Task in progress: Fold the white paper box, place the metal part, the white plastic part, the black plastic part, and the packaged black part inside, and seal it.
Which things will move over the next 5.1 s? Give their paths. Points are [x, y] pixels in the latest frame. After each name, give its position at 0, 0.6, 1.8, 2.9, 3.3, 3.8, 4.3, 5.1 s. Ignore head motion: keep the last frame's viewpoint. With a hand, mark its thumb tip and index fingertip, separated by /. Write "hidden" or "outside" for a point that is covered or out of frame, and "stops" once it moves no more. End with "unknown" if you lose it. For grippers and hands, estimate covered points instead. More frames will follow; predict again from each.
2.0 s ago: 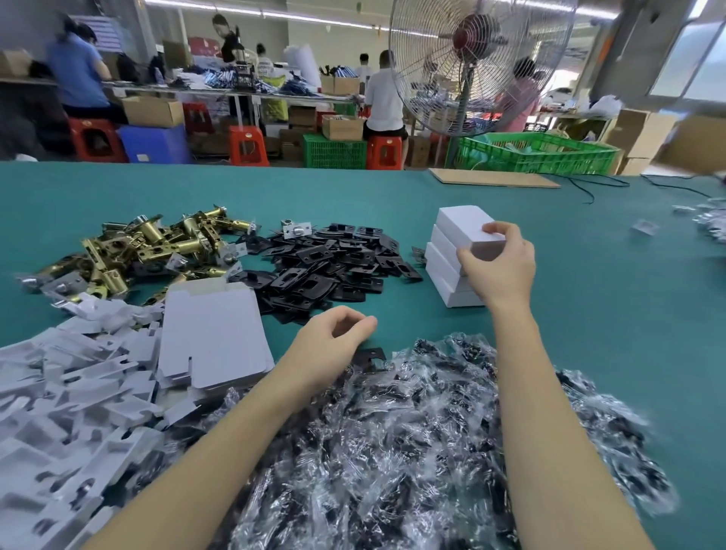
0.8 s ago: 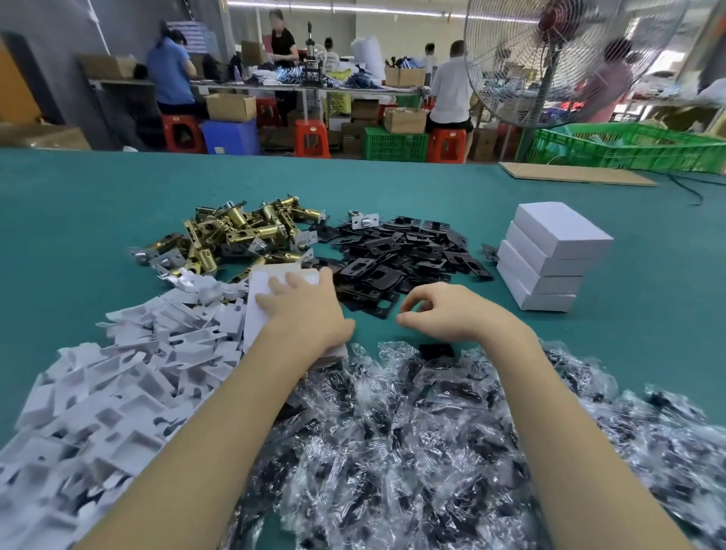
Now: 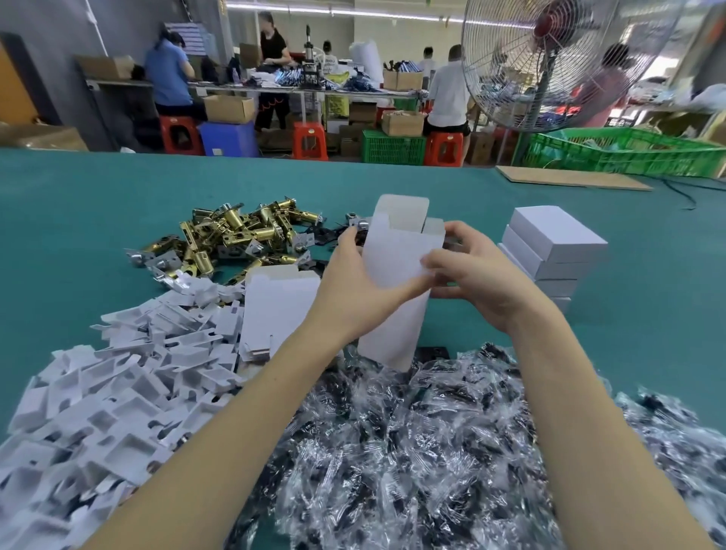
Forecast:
white folding paper box: [399, 281] [423, 243] [413, 269] [415, 261] [410, 259] [415, 276] [442, 271] [448, 279]
left hand: [434, 276]/[367, 225] [443, 296]/[399, 210] [398, 273]/[398, 241] [389, 231]/[393, 202] [379, 222]/[356, 183] [376, 208]/[383, 206] [384, 220]/[399, 201] [393, 233]/[400, 211]
right hand: [420, 258]/[415, 239] [446, 235]/[444, 246] [423, 255]/[428, 215] [428, 233]/[441, 204] [418, 245]/[424, 215] [418, 245]/[418, 212] [426, 219]/[430, 187] [433, 212]/[426, 176]

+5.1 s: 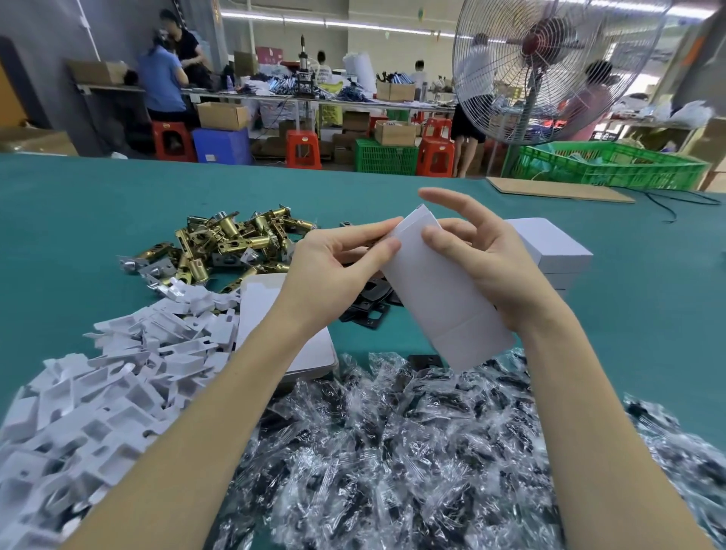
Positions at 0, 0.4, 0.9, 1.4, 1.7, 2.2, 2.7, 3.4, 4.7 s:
white folding paper box: [442, 289] [432, 309] [386, 245] [381, 288] [381, 285] [382, 282] [386, 294] [394, 295] [410, 305]
brass door latch: hidden hidden hidden hidden [292, 248] [311, 206] [399, 222] [396, 216] [421, 233]
left hand: [389, 244]/[396, 222] [383, 245]/[394, 233] [345, 242]/[351, 290] [321, 258]/[317, 251] [296, 251]/[295, 240] [316, 192]/[309, 192] [407, 205]/[398, 208] [389, 209]/[365, 186] [417, 305]/[393, 271]
right hand: [428, 225]/[420, 190] [417, 235]/[417, 230] [383, 275]/[383, 258] [381, 309]/[387, 299] [380, 308]/[387, 301] [382, 305]/[389, 299] [378, 316]/[389, 294] [411, 242]/[417, 232] [422, 250]/[420, 238]

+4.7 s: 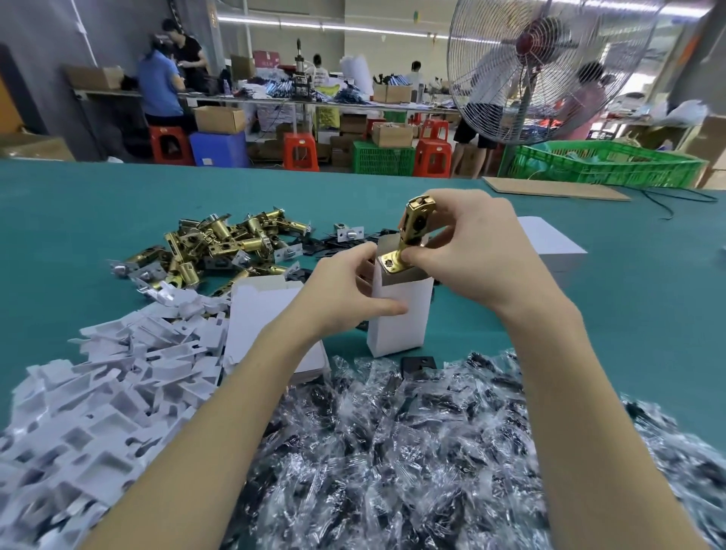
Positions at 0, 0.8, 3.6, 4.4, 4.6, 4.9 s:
white plastic part: hidden hidden hidden [217, 258] [315, 226] [412, 215]
left hand: [408, 306]/[384, 271] [402, 330]/[395, 297] unknown
right hand: [411, 249]/[408, 237] [432, 248]/[407, 251] [206, 333]/[189, 318] [213, 263]/[203, 250] [298, 228]/[304, 214] [411, 221]/[408, 197]

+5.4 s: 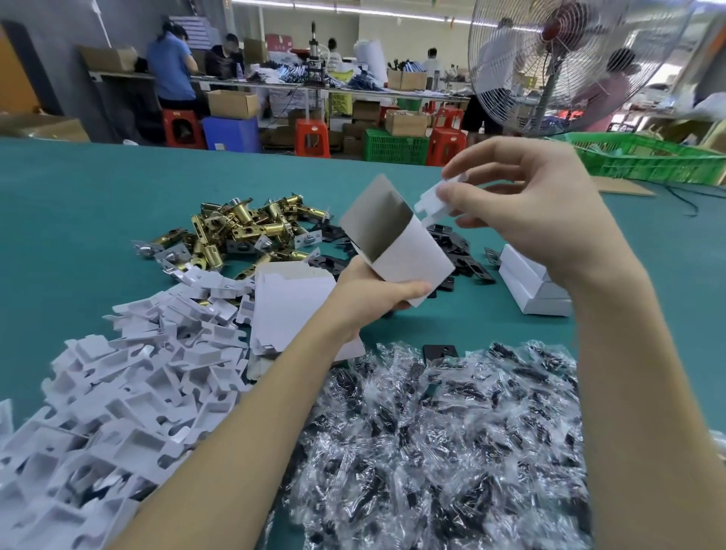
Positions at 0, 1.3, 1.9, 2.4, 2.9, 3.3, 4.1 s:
white folding paper box: [403, 247] [407, 267] [406, 260] [416, 272] [422, 284] [427, 291] [429, 296]
black plastic plate: [440, 353] [440, 353] [440, 350] [485, 270] [452, 223] [439, 217] hidden
left hand: [426, 289]/[416, 272] [417, 307]/[407, 281] [426, 293]/[411, 275] [431, 309]/[421, 284] [433, 326]/[425, 292] [434, 332]/[428, 299] [430, 333]/[427, 299]
right hand: [442, 185]/[445, 176] [452, 260]/[456, 266] [439, 351]/[449, 336] [486, 260]/[492, 257] [450, 226]/[454, 196] [435, 212]/[427, 206] [420, 249]/[412, 259]

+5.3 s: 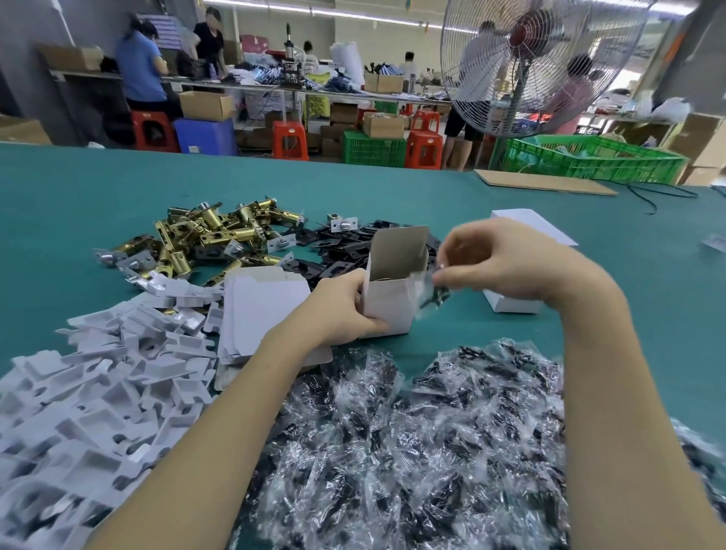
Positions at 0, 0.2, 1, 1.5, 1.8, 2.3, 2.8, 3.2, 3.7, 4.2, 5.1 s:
black part in clear bag: [429, 293] [411, 252] hidden hidden hidden hidden hidden hidden hidden hidden hidden
left hand: [393, 325]/[384, 288] [393, 326]/[386, 291] [385, 323]/[385, 294] [387, 323]/[384, 296] [384, 295]/[381, 273] [383, 282]/[371, 269] [384, 261]/[377, 258] [379, 259]/[389, 252] [394, 252]/[391, 252] [379, 259]/[388, 246] [373, 261]/[383, 254]
right hand: [430, 280]/[440, 276] [415, 234]/[412, 235] [414, 277]/[394, 284] [426, 264]/[387, 271] [418, 247]/[417, 259] [408, 246]/[388, 273] [400, 263]/[393, 268] [405, 255]/[402, 248] [418, 243]/[397, 254] [403, 256]/[389, 245] [406, 261]/[391, 256]

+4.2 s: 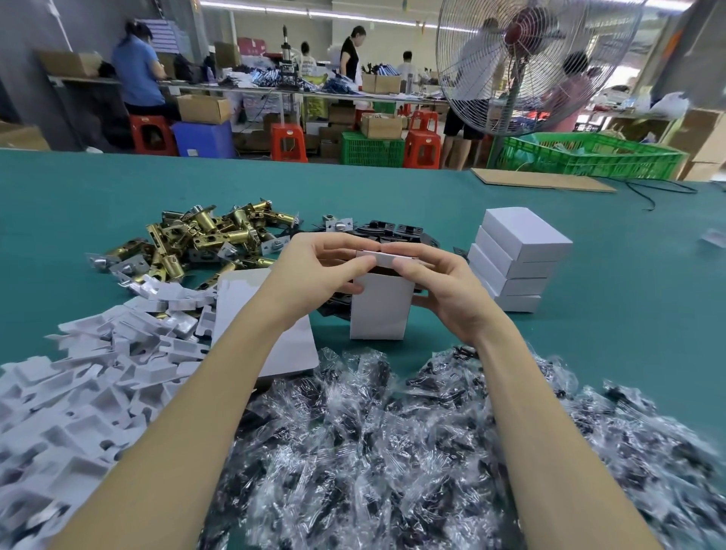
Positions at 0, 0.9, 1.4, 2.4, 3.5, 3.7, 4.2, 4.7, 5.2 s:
white folding paper box: [381, 298] [381, 300] [380, 301] [385, 290] [376, 257] [406, 254] [454, 296] [457, 292] [450, 278]
left hand: [371, 259]/[379, 246] [365, 261]/[375, 255] [367, 283]/[373, 262] [383, 257]/[395, 248] [378, 261]/[387, 275] [389, 258]/[391, 273] [404, 275]/[406, 292] [403, 282]/[406, 302] [396, 287]/[398, 304]
right hand: [394, 256]/[380, 246] [397, 261]/[382, 256] [395, 269]/[381, 258] [397, 259]/[391, 244] [361, 294]/[386, 264] [395, 281]/[416, 271] [444, 316]/[467, 287] [438, 304]/[468, 282] [443, 288]/[447, 275]

